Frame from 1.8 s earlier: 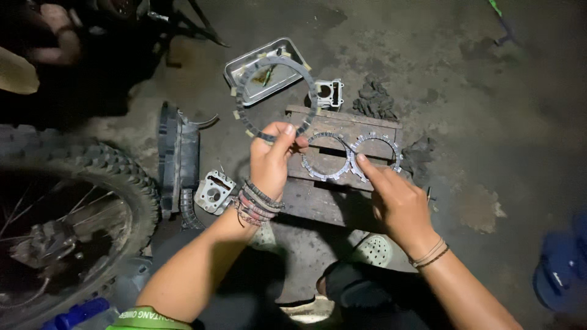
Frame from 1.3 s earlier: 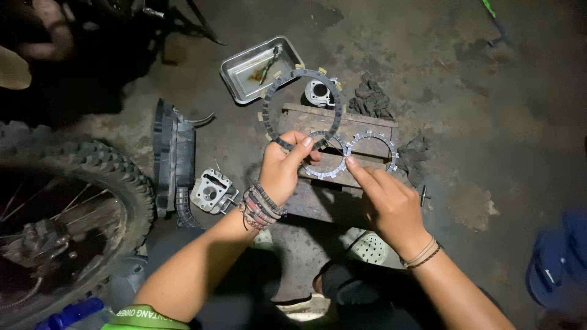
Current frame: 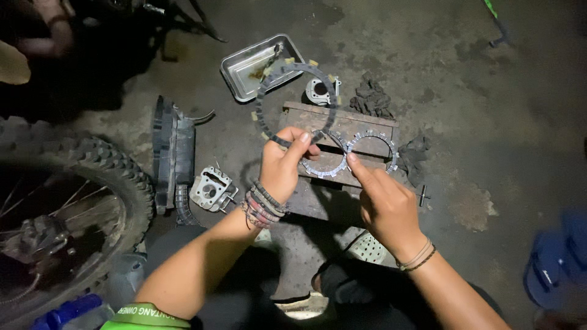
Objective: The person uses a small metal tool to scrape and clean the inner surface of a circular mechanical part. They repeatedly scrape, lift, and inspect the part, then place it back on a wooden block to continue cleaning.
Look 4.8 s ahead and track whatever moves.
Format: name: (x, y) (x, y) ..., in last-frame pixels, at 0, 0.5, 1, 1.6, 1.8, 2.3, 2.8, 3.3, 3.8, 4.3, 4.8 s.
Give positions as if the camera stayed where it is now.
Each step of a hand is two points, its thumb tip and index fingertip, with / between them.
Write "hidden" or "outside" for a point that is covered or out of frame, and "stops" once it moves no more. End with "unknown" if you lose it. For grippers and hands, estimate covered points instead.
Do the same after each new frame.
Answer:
dark clutch friction plate with yellowish tabs: (296, 105) (310, 121) (284, 99) (302, 114) (303, 117) (270, 91) (304, 110) (312, 121) (280, 92) (315, 119) (318, 127)
left hand: (309, 134)/(314, 141) (320, 148)/(323, 153) (298, 127)/(304, 134) (314, 141)/(319, 148) (313, 143)/(318, 150) (287, 120)/(295, 126) (313, 139)/(319, 145) (320, 144)/(325, 153) (292, 122)/(299, 127) (322, 146)/(326, 152) (327, 153)/(332, 159)
right hand: (371, 190)/(349, 161) (368, 187)/(347, 160) (375, 203)/(352, 163) (370, 189)/(348, 161) (369, 185)/(345, 161) (372, 181)/(350, 156) (373, 188)/(350, 158) (370, 188)/(346, 159) (381, 190)/(356, 159) (373, 189)/(350, 160) (368, 189)/(347, 159)

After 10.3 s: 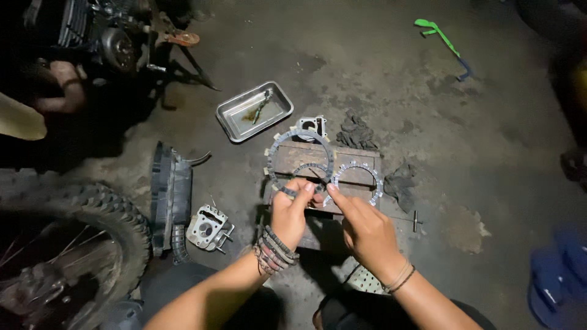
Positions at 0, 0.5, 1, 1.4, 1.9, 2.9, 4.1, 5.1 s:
dark clutch friction plate with yellowish tabs: (300, 163) (276, 145) (287, 150) (289, 153) (290, 156) (290, 156) (271, 137) (298, 153)
small thin metal scraping tool: (323, 181) (330, 184) (328, 185) (327, 185) (326, 185) (326, 182) (334, 180) (337, 181)
left hand: (310, 184)/(315, 194) (289, 168)/(294, 178) (298, 174)/(304, 180) (300, 177)/(307, 181) (302, 180)/(309, 183) (302, 179)/(308, 184) (284, 162)/(291, 166) (303, 177)/(309, 181)

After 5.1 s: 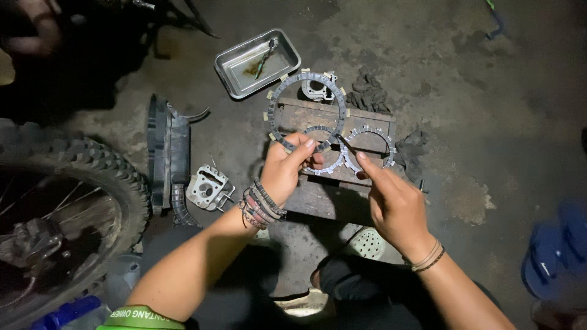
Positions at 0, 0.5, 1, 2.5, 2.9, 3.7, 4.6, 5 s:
dark clutch friction plate with yellowish tabs: (307, 113) (310, 116) (312, 121) (320, 127) (299, 110) (314, 121) (322, 127) (300, 110)
left hand: (312, 141)/(319, 146) (315, 143)/(321, 147) (317, 148)/(322, 155) (326, 156)/(331, 162) (308, 137)/(314, 145) (321, 151)/(326, 159) (327, 155)/(330, 164) (308, 139)/(313, 148)

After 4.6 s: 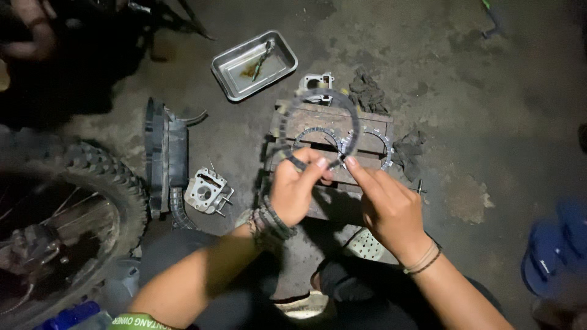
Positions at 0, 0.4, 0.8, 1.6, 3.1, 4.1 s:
dark clutch friction plate with yellowish tabs: (319, 129) (298, 112) (303, 115) (320, 131) (314, 126) (301, 113)
left hand: (325, 157)/(328, 166) (306, 142)/(311, 150) (310, 144)/(316, 153) (325, 161)/(330, 169) (320, 155)/(325, 161) (310, 143)/(316, 154)
right hand: (372, 189)/(347, 162) (383, 189)/(359, 163) (378, 191)/(355, 163) (369, 186)/(346, 161) (375, 188)/(352, 163) (378, 187)/(353, 163)

